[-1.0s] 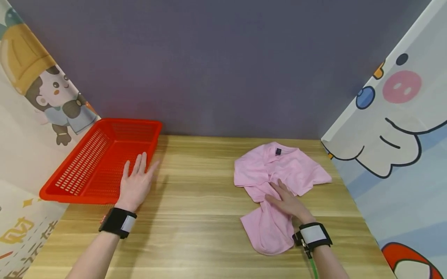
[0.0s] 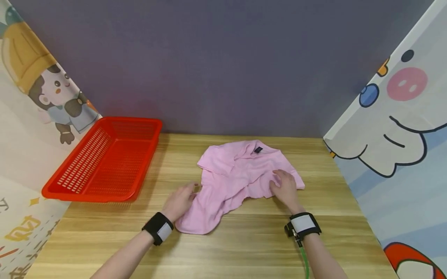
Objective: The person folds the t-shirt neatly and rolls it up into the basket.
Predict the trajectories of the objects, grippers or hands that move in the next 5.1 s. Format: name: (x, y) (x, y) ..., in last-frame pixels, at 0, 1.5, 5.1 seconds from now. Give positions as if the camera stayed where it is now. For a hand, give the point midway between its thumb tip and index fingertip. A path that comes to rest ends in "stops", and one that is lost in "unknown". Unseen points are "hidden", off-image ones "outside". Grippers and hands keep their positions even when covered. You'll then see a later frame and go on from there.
pink t-shirt: (236, 180) (225, 193) (245, 183)
left hand: (198, 191) (161, 133) (177, 191)
right hand: (275, 178) (311, 169) unknown

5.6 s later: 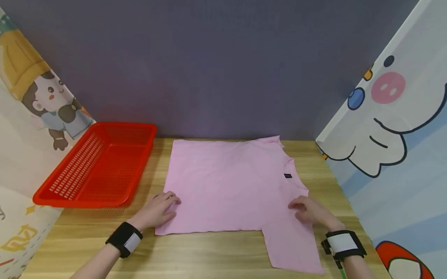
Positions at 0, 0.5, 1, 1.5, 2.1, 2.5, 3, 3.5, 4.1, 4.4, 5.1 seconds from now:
pink t-shirt: (236, 190) (231, 196) (231, 196) (232, 196) (231, 196) (232, 196) (232, 196) (233, 197) (234, 199) (236, 201) (236, 194)
left hand: (178, 211) (176, 220) (163, 242) (160, 236) (160, 237) (161, 234) (161, 230) (159, 227) (160, 239) (160, 237) (151, 226)
right hand: (295, 214) (299, 225) (308, 236) (305, 238) (310, 240) (305, 239) (303, 230) (306, 234) (309, 238) (310, 237) (316, 228)

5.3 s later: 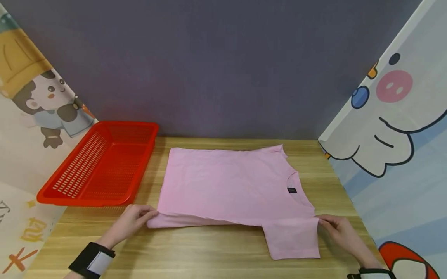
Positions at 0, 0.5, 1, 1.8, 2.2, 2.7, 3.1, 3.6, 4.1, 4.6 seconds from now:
left hand: (157, 218) (160, 201) (163, 193) (180, 201) (184, 204) (182, 203) (182, 203) (182, 203) (172, 196) (171, 198)
right hand: (320, 222) (315, 207) (309, 201) (307, 212) (307, 231) (303, 216) (288, 173) (287, 174) (298, 202) (304, 211)

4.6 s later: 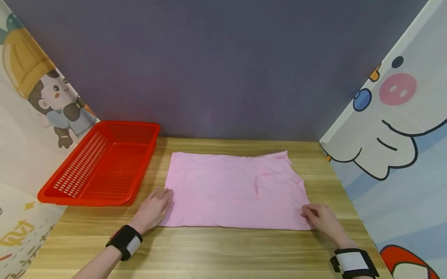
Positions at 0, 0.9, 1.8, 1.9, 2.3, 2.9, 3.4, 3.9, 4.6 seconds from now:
pink t-shirt: (235, 191) (235, 204) (233, 204) (234, 204) (233, 204) (234, 204) (235, 204) (236, 203) (238, 209)
left hand: (172, 199) (175, 174) (174, 168) (174, 168) (177, 169) (177, 167) (174, 166) (172, 171) (166, 192)
right hand: (305, 213) (292, 174) (288, 170) (288, 169) (288, 170) (288, 168) (292, 168) (292, 164) (303, 184)

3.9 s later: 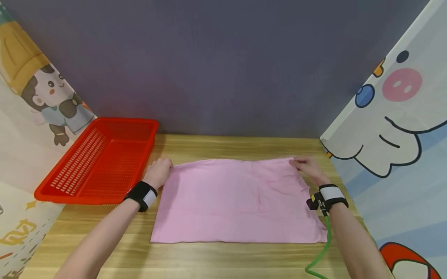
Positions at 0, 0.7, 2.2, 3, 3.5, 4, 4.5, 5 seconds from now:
pink t-shirt: (236, 201) (238, 207) stops
left hand: (171, 169) (165, 190) (189, 194) (189, 189) unknown
right hand: (293, 162) (303, 182) (301, 173) (290, 172) (303, 223) (288, 199) (276, 192) (269, 195)

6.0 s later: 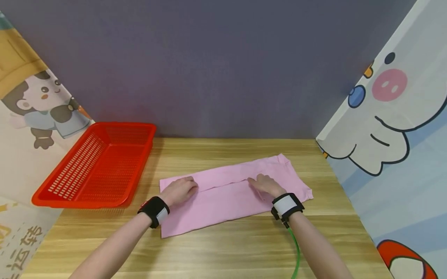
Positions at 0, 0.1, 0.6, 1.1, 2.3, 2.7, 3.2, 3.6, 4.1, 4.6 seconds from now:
pink t-shirt: (232, 195) (232, 194) (229, 191) (228, 190) (224, 193) (222, 195) (222, 199) (222, 199) (225, 200) (227, 200)
left hand: (197, 191) (197, 191) (198, 190) (197, 191) (197, 194) (203, 197) (207, 200) (210, 203) (211, 204) (214, 207)
right hand: (256, 185) (254, 185) (251, 178) (250, 174) (246, 170) (244, 171) (239, 170) (235, 167) (232, 167) unknown

